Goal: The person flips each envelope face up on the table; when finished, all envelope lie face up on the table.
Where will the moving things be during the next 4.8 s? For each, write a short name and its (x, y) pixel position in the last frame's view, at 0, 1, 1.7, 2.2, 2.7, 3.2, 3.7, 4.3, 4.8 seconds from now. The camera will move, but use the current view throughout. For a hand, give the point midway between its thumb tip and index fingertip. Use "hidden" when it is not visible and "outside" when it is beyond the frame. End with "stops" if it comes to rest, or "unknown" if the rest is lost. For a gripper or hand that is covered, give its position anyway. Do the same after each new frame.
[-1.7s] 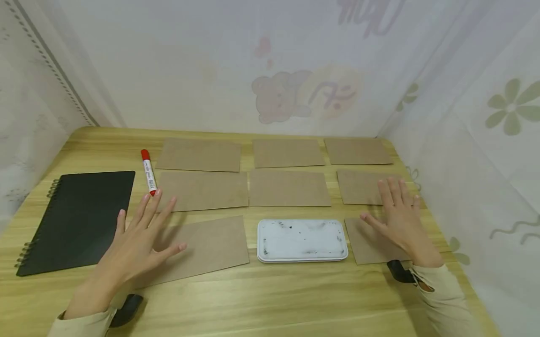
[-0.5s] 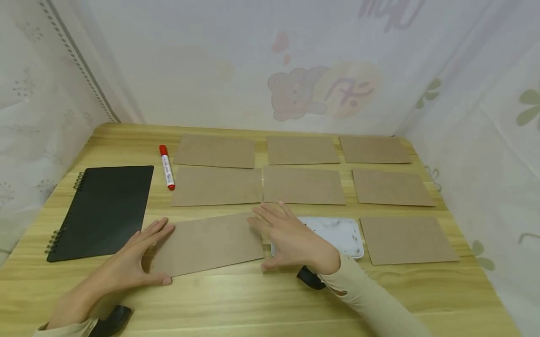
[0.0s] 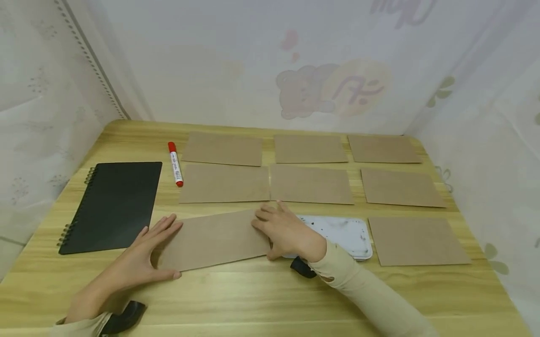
brown envelope with hat print: (216, 240) (213, 233) (207, 225) (204, 219) (204, 226) (208, 230) (212, 235) stops
left hand: (173, 249) (163, 252) (153, 243) (147, 230) (144, 230) (167, 236) (172, 242) (148, 215) (167, 180)
right hand: (253, 241) (252, 236) (246, 215) (248, 209) (246, 210) (244, 223) (248, 229) (259, 205) (263, 187)

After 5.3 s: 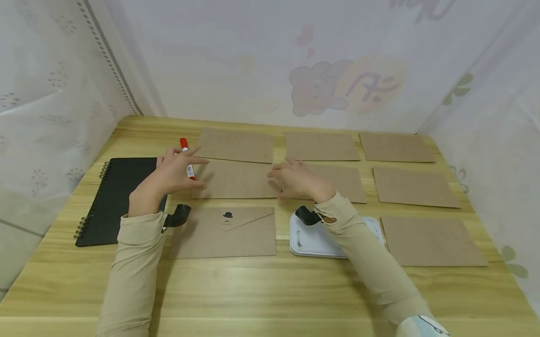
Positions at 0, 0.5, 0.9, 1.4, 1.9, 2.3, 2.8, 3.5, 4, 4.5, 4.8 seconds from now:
brown envelope with hat print: (236, 179) (236, 179) (237, 180) (238, 178) (238, 173) (236, 171) (236, 166) (240, 162) (240, 162) (239, 167) (239, 171)
left hand: (199, 176) (206, 187) (207, 185) (206, 187) (204, 177) (202, 173) (197, 165) (198, 160) (202, 157) (204, 165) (203, 170)
right hand: (267, 187) (265, 190) (267, 190) (266, 188) (268, 173) (269, 165) (264, 158) (268, 155) (270, 154) (266, 160) (264, 164)

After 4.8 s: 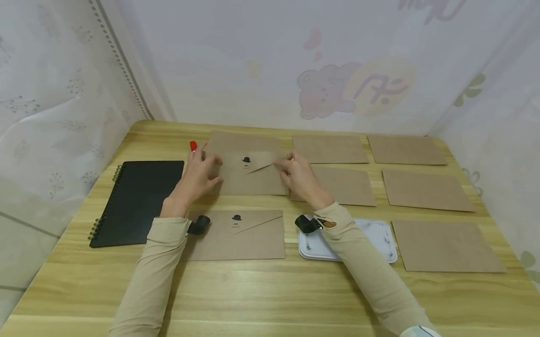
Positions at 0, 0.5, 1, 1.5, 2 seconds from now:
brown envelope with hat print: (247, 173) (247, 181) stops
left hand: (213, 172) (217, 178) (215, 184) (217, 181) (200, 159)
right hand: (273, 167) (269, 179) (268, 184) (268, 184) (266, 155)

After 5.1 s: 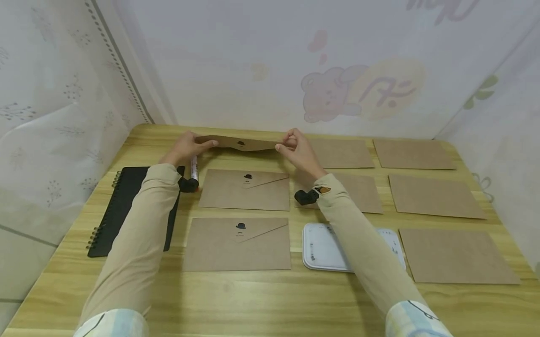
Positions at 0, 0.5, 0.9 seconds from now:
left hand: (201, 147) (206, 134) (201, 122)

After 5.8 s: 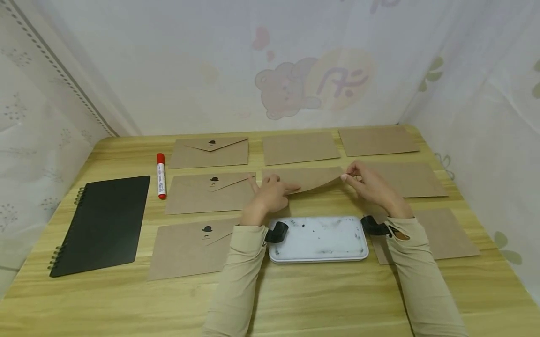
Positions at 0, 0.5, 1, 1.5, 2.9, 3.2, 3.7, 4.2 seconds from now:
brown envelope with hat print: (305, 181) (309, 170) (310, 170) (308, 166) (305, 188) stops
left hand: (286, 192) (281, 180) (279, 181) (268, 164) (271, 182) (271, 184) (270, 179) (257, 169)
right hand: (341, 175) (340, 163) (339, 162) (341, 161) (331, 182) (331, 184) (331, 184) (335, 160)

